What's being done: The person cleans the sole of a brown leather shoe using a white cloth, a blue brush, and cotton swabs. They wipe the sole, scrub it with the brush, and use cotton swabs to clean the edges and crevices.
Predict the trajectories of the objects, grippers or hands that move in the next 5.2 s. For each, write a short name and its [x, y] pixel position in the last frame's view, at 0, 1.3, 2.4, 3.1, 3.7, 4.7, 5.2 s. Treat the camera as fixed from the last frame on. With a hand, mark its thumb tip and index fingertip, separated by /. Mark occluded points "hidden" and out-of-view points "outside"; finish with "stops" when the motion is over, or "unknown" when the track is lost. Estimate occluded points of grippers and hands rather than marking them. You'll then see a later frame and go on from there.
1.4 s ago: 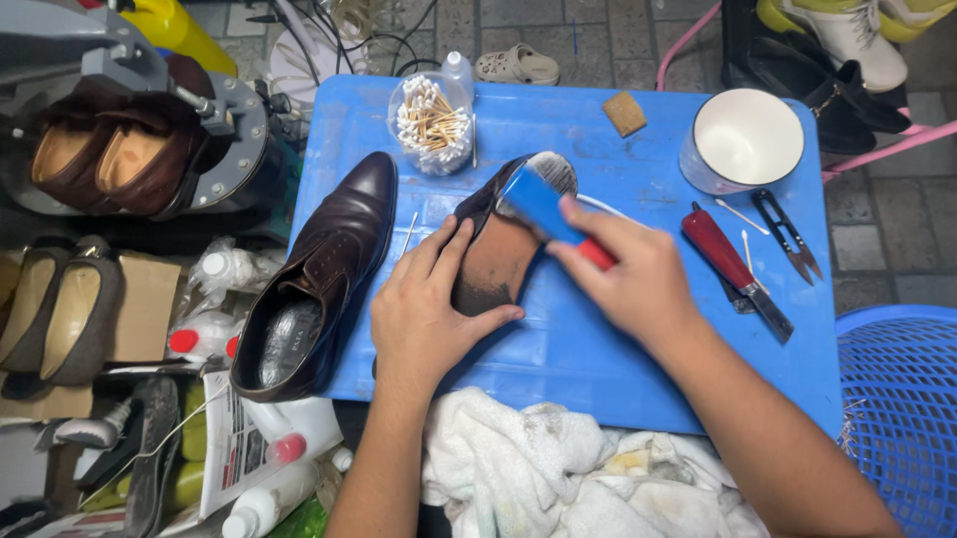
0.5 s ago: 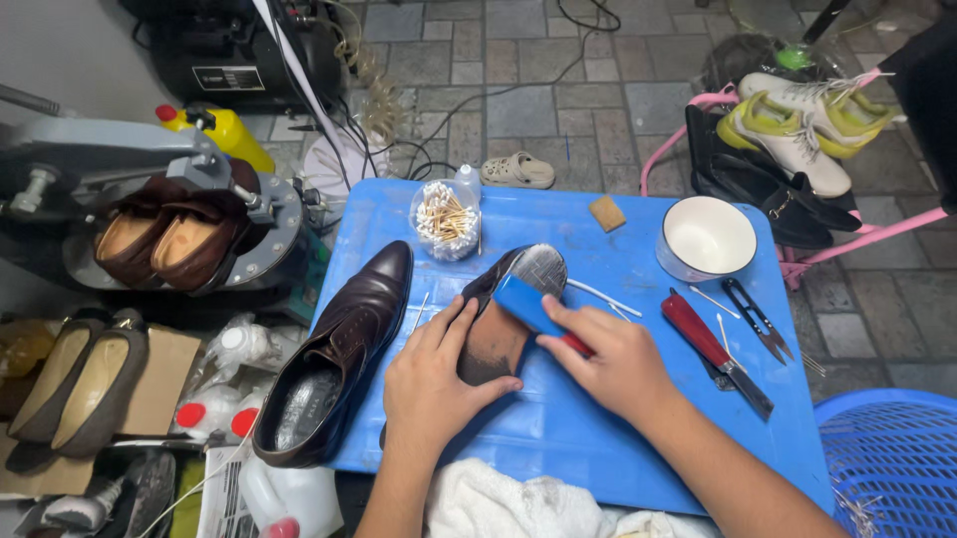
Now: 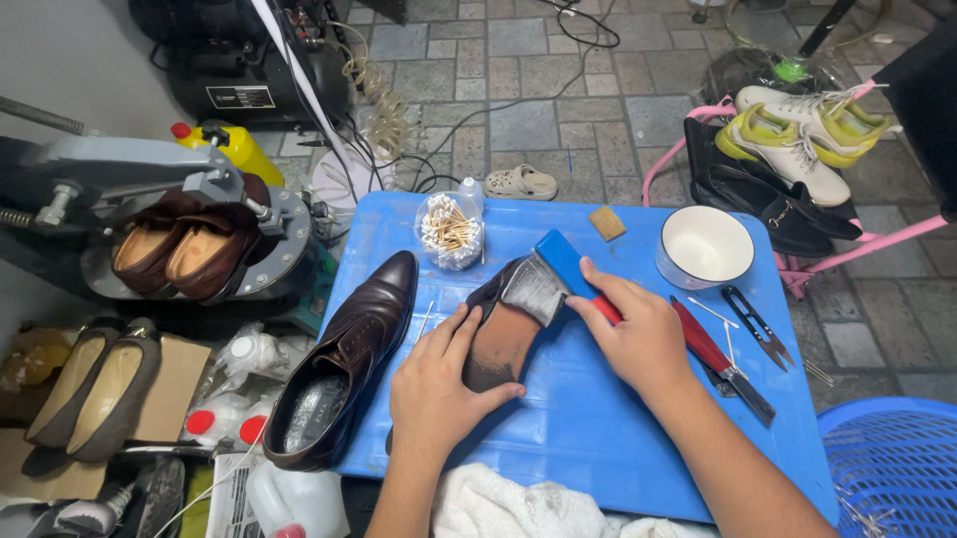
brown leather shoe with tan and black sole: [496, 347] [487, 387] [480, 391] [480, 387] [480, 383] [479, 377] [478, 374]
blue brush with red handle: [577, 276] [583, 335] [556, 360] [565, 349] [551, 326] [650, 335] [659, 365]
stained white cloth: [516, 508] [516, 508] [516, 508] [516, 508] [516, 508] [516, 508] outside
left hand: [521, 393]/[473, 306] [502, 413]/[472, 356] [496, 408]/[462, 348] [498, 408]/[464, 348] [496, 404]/[460, 346] [492, 398]/[456, 339] [491, 398]/[455, 339]
right hand: [566, 313]/[578, 272] [567, 366]/[582, 328] [554, 378]/[571, 341] [559, 373]/[577, 333] [551, 351]/[561, 311] [660, 373]/[657, 328] outside/[526, 522]

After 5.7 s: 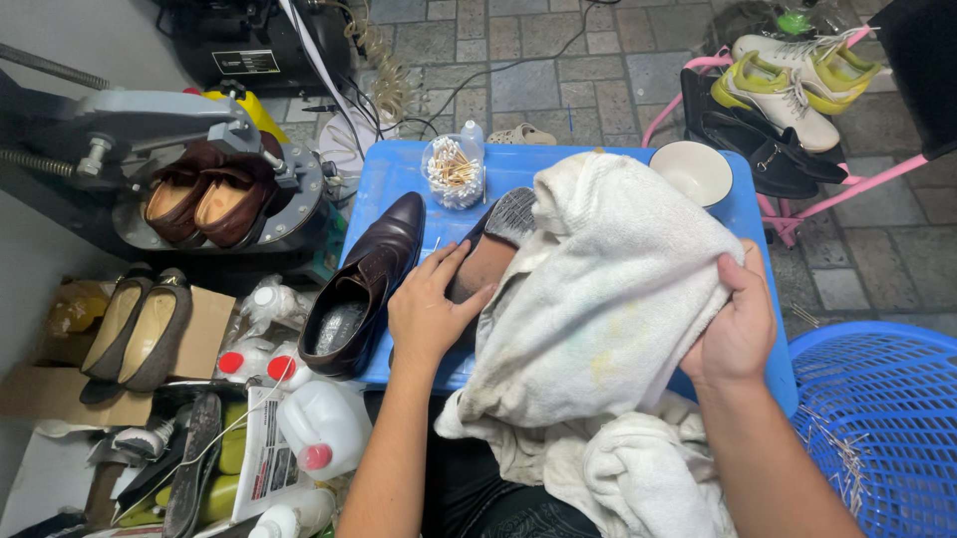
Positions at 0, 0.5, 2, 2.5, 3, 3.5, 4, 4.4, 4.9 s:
stained white cloth: [598, 299] [527, 326] [529, 333] [529, 346] [529, 376] [517, 348] [535, 336] [519, 357] [554, 333]
left hand: [493, 288]/[465, 244] [487, 284]/[470, 244] [488, 274]/[476, 244] [488, 274]/[479, 245] [480, 265]/[473, 241] [476, 267]/[469, 250] [464, 246]/[466, 233] [460, 244]/[463, 232] [493, 275]/[476, 244]
right hand: [722, 260]/[711, 239] [525, 209]/[527, 182] [540, 240]/[566, 196] [522, 314]/[503, 273] [536, 322]/[528, 278] [497, 282]/[493, 238] [561, 233]/[576, 205] [519, 276]/[530, 253] [571, 244]/[571, 204]

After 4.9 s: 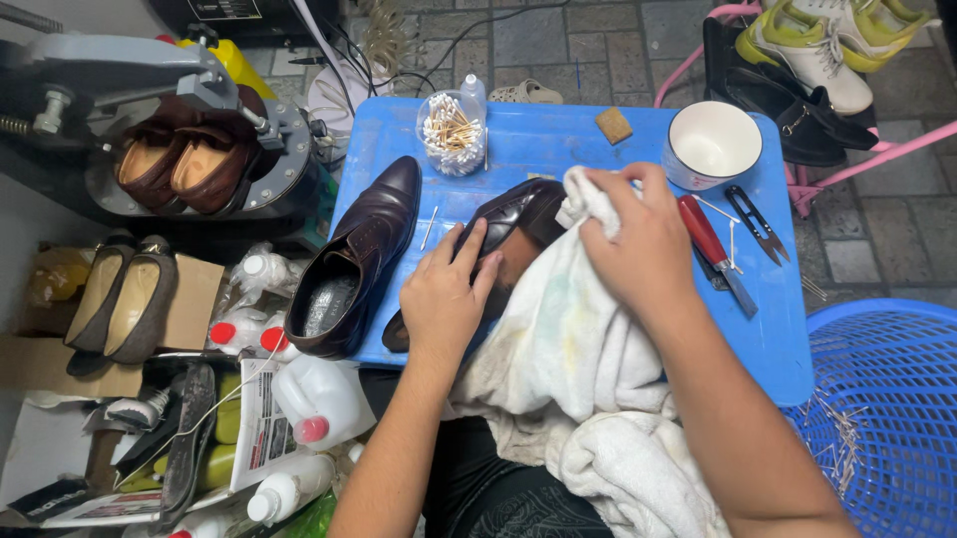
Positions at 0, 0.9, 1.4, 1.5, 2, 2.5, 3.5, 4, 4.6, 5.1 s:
brown leather shoe with tan and black sole: [501, 247] [508, 250] [492, 245] [497, 241] [495, 241] [498, 228] [501, 228] [507, 225] [500, 225] [498, 227]
blue brush with red handle: [652, 234] [652, 234] [652, 234] [652, 234] [652, 234] [652, 234] [690, 191] [711, 152] [590, 196] [580, 183]
stained white cloth: [565, 321] [559, 352] [552, 366] stops
left hand: [498, 257]/[480, 221] [514, 295]/[484, 214] [483, 286]/[463, 220] [484, 291]/[457, 228] [485, 293]/[459, 241] [492, 278]/[457, 206] [486, 227]/[476, 196] [487, 222]/[477, 197] [485, 214]/[472, 191] [484, 213]/[472, 191]
right hand: [587, 224]/[588, 179] [532, 314]/[532, 297] [548, 276]/[595, 236] [537, 273]/[600, 201] [546, 251]/[572, 191] [608, 212]/[588, 185] [722, 220]/[717, 189] [721, 159]/[725, 140] [591, 216]/[608, 180] [573, 205]/[593, 181]

